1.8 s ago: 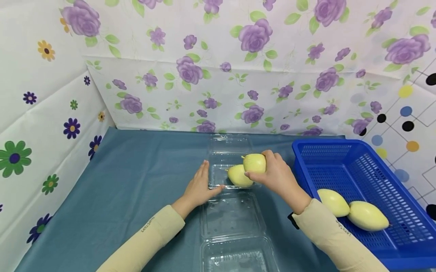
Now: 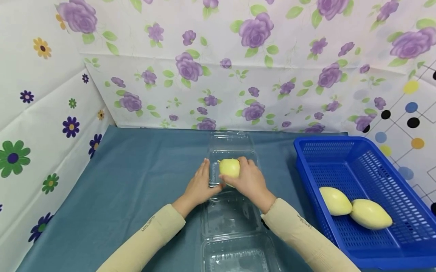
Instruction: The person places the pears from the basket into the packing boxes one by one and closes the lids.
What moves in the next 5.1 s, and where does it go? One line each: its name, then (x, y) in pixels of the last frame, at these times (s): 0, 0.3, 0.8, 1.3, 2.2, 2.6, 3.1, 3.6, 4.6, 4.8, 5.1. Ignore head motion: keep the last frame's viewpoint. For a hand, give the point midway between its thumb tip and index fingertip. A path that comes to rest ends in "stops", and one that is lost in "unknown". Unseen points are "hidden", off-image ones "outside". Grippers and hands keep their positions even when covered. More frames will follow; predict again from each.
pale yellow pear: (231, 168) (229, 168) (229, 166) (224, 166) (221, 165) (220, 166) (220, 168) (222, 171) (226, 172) stops
right hand: (227, 167) (225, 166) (223, 164) (220, 164) (216, 163) (214, 165) (216, 166) (219, 163) (247, 137) (253, 137) (258, 138)

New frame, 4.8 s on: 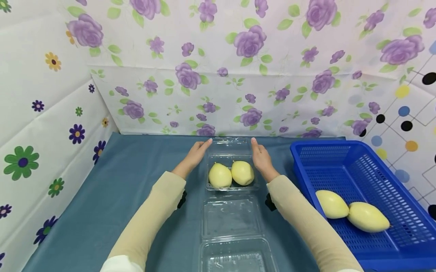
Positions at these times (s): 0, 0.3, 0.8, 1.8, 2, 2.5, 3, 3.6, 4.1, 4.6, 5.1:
clear plastic clamshell box: (232, 166) (232, 166) (232, 166) (231, 161) (232, 161) (232, 160) (234, 156) (234, 156) (234, 158) stops
left hand: (206, 141) (206, 140) (208, 142) (208, 138) (209, 137) (210, 136) (209, 131) (209, 130) (207, 131) (208, 135) (207, 136)
right hand: (251, 141) (256, 142) (252, 146) (250, 147) (251, 145) (257, 141) (259, 136) (258, 135) (259, 136) stops

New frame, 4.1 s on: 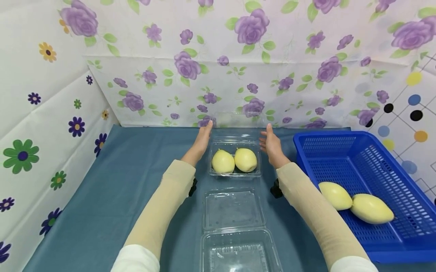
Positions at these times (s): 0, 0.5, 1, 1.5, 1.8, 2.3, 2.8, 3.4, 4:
left hand: (207, 124) (209, 127) (208, 129) (204, 132) (204, 136) (205, 143) (206, 146) (207, 151) (207, 154)
right hand: (261, 128) (261, 130) (260, 131) (262, 136) (262, 140) (259, 145) (259, 149) (258, 151) (258, 156)

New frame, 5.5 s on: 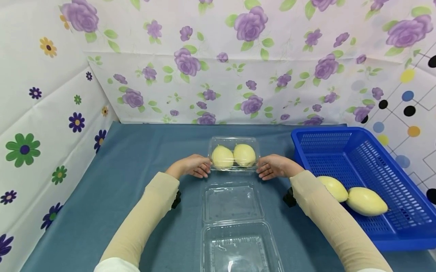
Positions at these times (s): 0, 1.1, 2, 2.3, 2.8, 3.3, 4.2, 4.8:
pale yellow pear: (222, 157) (223, 152) (224, 148) stops
pale yellow pear: (245, 155) (244, 150) (245, 146) stops
clear plastic clamshell box: (234, 154) (234, 149) (234, 145) stops
left hand: (210, 164) (212, 160) (213, 157) (213, 156) (213, 154) (212, 153) (208, 155) (208, 161)
right hand: (254, 164) (253, 160) (253, 157) (253, 157) (252, 154) (253, 154) (256, 154) (254, 164)

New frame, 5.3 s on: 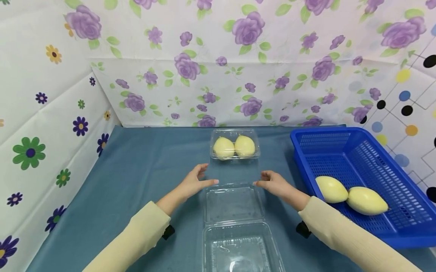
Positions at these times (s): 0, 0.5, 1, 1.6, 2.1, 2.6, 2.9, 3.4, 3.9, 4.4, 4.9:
clear plastic clamshell box: (236, 222) (236, 222) (236, 224) (236, 223) (237, 219) (239, 210) (239, 205) (238, 199) stops
left hand: (210, 170) (207, 186) (203, 192) (204, 195) (206, 192) (209, 184) (208, 180) (208, 178) (209, 179) (210, 184) (216, 210)
right hand: (254, 176) (256, 190) (258, 200) (257, 205) (259, 201) (259, 192) (258, 188) (258, 184) (257, 183) (259, 185) (264, 179)

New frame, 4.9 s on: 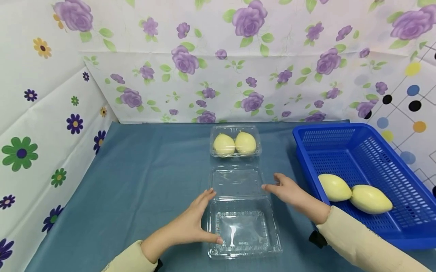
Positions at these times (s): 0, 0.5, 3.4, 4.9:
pale yellow pear: (334, 187) (334, 187) (333, 185) (331, 177)
left hand: (216, 211) (215, 222) stops
right hand: (265, 177) (277, 167) (326, 181) (325, 174)

